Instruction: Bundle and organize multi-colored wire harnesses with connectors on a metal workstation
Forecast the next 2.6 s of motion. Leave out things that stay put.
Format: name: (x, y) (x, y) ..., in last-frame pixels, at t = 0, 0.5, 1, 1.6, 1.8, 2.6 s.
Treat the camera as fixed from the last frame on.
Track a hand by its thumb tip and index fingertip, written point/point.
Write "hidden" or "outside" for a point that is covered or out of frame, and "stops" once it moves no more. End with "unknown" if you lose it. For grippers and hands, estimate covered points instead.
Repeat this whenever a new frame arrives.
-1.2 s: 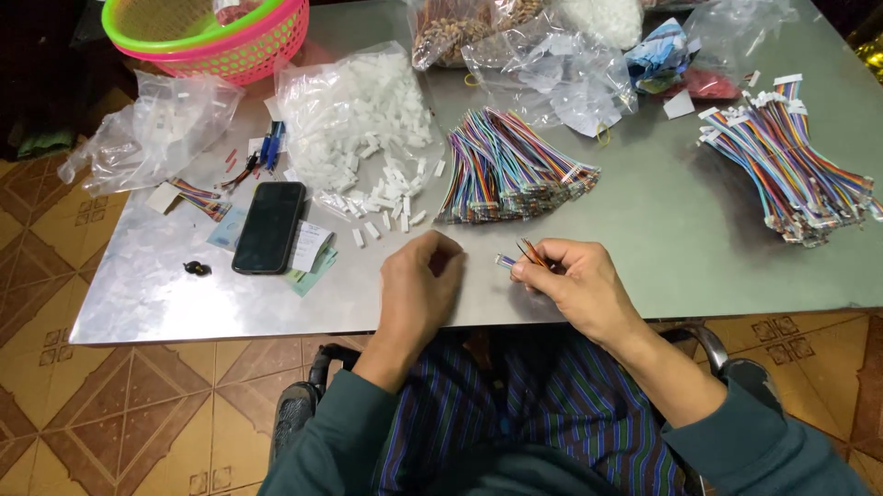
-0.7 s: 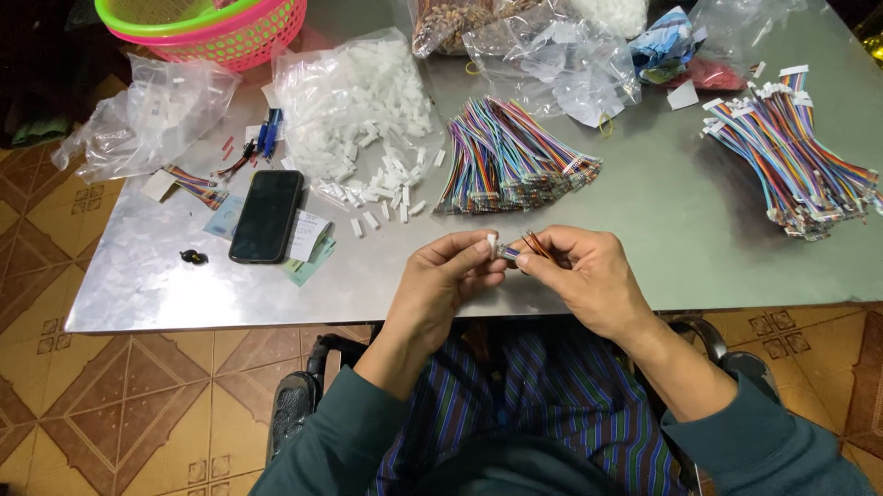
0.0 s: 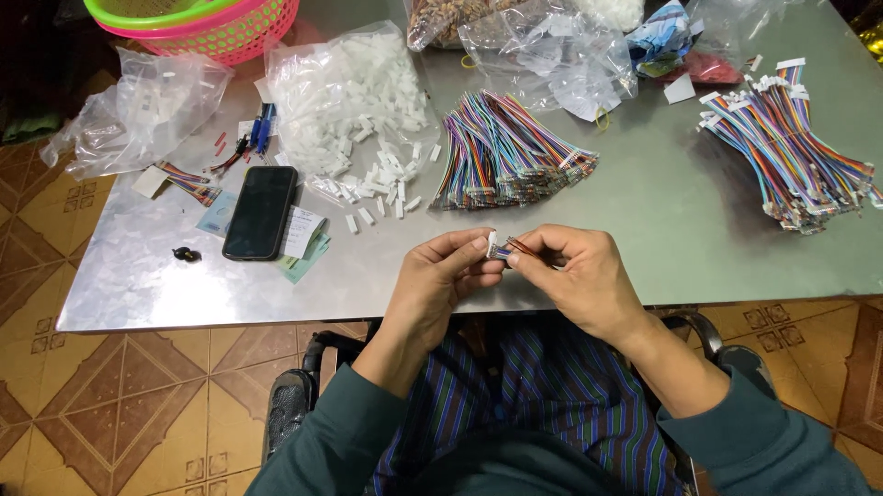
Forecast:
left hand: (486, 242)/(492, 235) (495, 255)/(495, 236) (492, 258)/(494, 241) (492, 257)/(495, 240) (494, 256)/(498, 240) (493, 240)/(492, 266)

